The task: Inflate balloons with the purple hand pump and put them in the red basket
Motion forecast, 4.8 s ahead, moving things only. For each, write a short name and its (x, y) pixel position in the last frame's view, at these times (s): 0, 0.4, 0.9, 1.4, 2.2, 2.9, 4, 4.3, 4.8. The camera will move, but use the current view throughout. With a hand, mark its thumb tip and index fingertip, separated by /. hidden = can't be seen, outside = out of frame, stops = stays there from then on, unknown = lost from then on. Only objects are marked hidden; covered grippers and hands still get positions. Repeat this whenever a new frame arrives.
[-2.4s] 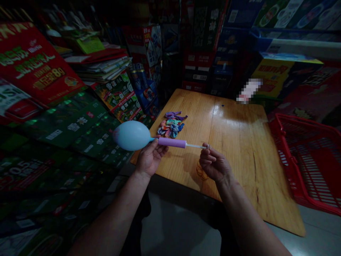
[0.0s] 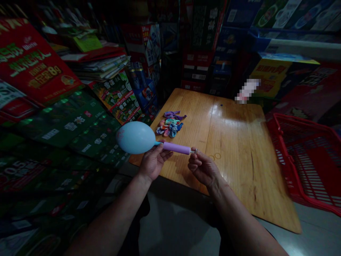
light blue balloon: (136, 137) (136, 137) (136, 137) (135, 136) (128, 135) (130, 133) (129, 152) (83, 214) hidden
purple hand pump: (176, 148) (177, 148) (177, 149) (176, 148) (170, 142) (181, 149) (182, 144) stops
left hand: (163, 145)/(165, 141) (162, 145)/(163, 140) (163, 146)/(165, 141) (163, 145)/(164, 141) (157, 142)/(158, 137) (153, 141)/(154, 138) (156, 162)/(159, 159) (136, 221)/(141, 212) unknown
right hand: (197, 152)/(195, 149) (196, 151)/(195, 149) (196, 152)/(194, 150) (194, 152)/(193, 150) (205, 148)/(204, 145) (193, 151)/(191, 151) (163, 172)/(162, 172) (133, 243)/(140, 238) unknown

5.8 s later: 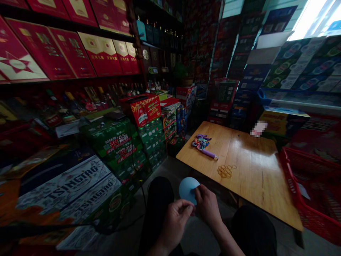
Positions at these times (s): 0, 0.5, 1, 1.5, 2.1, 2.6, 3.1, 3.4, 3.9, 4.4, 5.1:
light blue balloon: (189, 191) (195, 211) (199, 201) (198, 194) (205, 192) (203, 203) (199, 207) (196, 199) (194, 199) (191, 203) (193, 202)
yellow rubber band: (234, 167) (234, 167) (234, 167) (226, 169) (213, 173) (204, 183) (201, 181) hidden hidden hidden (195, 188)
left hand: (192, 206)/(196, 206) (198, 201)/(201, 193) (202, 188)/(204, 190) (199, 180)/(200, 182) (204, 174)/(205, 175) (202, 182)/(203, 182) (200, 184)/(199, 181) (197, 179)/(195, 174) (194, 181)/(195, 180) (197, 184)/(197, 181) (191, 182)/(190, 180)
right hand: (195, 188)/(195, 196) (199, 193)/(200, 202) (208, 185)/(208, 191) (237, 166)/(236, 167) (215, 167)/(217, 172) (205, 178)/(207, 184) (206, 175)/(209, 181) (198, 179)/(199, 184) (198, 181)/(201, 184) (196, 182)/(197, 184) (202, 183)/(203, 183)

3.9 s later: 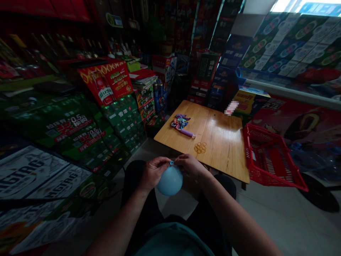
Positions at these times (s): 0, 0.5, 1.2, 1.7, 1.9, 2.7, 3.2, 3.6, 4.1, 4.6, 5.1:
light blue balloon: (169, 180) (166, 184) (168, 184) (167, 183) (166, 183) (167, 186) (166, 186) (171, 185) (173, 184) (174, 188) (172, 197)
left hand: (170, 164)/(171, 162) (172, 165)/(173, 162) (166, 165)/(165, 162) (173, 167)/(173, 164) (172, 168)/(175, 164) (174, 168)/(173, 165) (174, 168)/(175, 166) (172, 165)/(172, 163) (177, 167)/(178, 163) (176, 168)/(175, 167) (177, 171)/(177, 171)
right hand: (174, 163)/(176, 164) (171, 164)/(173, 166) (177, 164)/(178, 164) (173, 166)/(174, 167) (174, 167)/(175, 168) (173, 166)/(174, 167) (174, 166)/(174, 168) (177, 168)/(177, 169) (179, 166)/(179, 168) (179, 168)/(179, 169) (177, 168)/(177, 169)

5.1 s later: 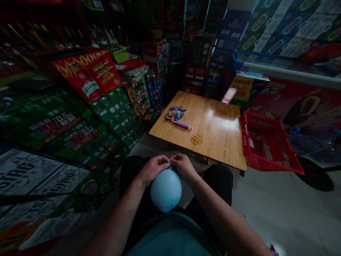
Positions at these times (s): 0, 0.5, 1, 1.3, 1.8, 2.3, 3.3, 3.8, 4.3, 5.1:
light blue balloon: (166, 191) (162, 184) (158, 186) (161, 183) (166, 181) (189, 156) (272, 147) (273, 145) (263, 141) hidden
left hand: (170, 164)/(170, 164) (169, 165)/(168, 165) (168, 168)/(169, 165) (167, 164)/(167, 163) (171, 161)/(170, 161) (186, 148)/(187, 146) (275, 148)/(268, 140) (277, 146)/(272, 140) (230, 144)/(229, 143) (171, 116)/(171, 118)
right hand: (170, 161)/(171, 162) (171, 162)/(171, 163) (167, 163)/(169, 165) (170, 161)/(170, 163) (172, 164)/(171, 164) (206, 148)/(204, 152) (288, 146)/(283, 145) (289, 146)/(285, 148) (257, 144)/(255, 144) (183, 121)/(181, 120)

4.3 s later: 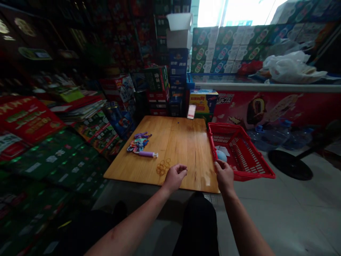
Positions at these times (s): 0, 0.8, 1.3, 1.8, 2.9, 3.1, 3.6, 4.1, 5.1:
purple hand pump: (147, 154) (147, 154) (147, 154) (147, 154) (147, 154) (147, 154) (145, 154) (139, 160) (136, 162)
dark blue patterned balloon: hidden (134, 141) (130, 141) (129, 156) (125, 161) (121, 161) (114, 156) (114, 155) (117, 155)
left hand: (187, 171)/(187, 169) (119, 152)/(122, 154) (118, 152)/(121, 152) (125, 154)/(126, 155) (120, 157)/(120, 161) (126, 160)/(130, 166) (118, 156)/(117, 154) (118, 156)/(117, 154) (121, 156)/(121, 155)
right hand: (216, 162)/(217, 160) (138, 154)/(137, 152) (132, 146)/(130, 144) (129, 162)/(131, 159) (133, 162)/(134, 163) (129, 161)/(131, 162) (143, 155)/(143, 153) (137, 161)/(135, 157) (133, 161)/(133, 159)

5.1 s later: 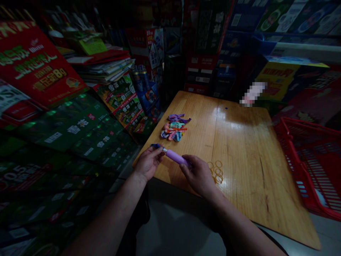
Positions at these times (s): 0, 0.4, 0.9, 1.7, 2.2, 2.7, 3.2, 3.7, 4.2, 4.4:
purple hand pump: (177, 158) (177, 157) (177, 157) (175, 157) (176, 157) (175, 157) (170, 151) (173, 148) stops
dark blue patterned balloon: (156, 146) (155, 146) (155, 146) (156, 146) (157, 145) (156, 145) (152, 143) (147, 145) (134, 144) (138, 139)
right hand: (183, 164)/(181, 159) (185, 166)/(184, 159) (184, 165)/(183, 158) (181, 164)/(181, 161) (181, 167)/(182, 160) (180, 168)/(181, 161) (183, 161)/(184, 157) (192, 155)/(189, 153) (194, 153)/(193, 151) (194, 154)/(193, 151)

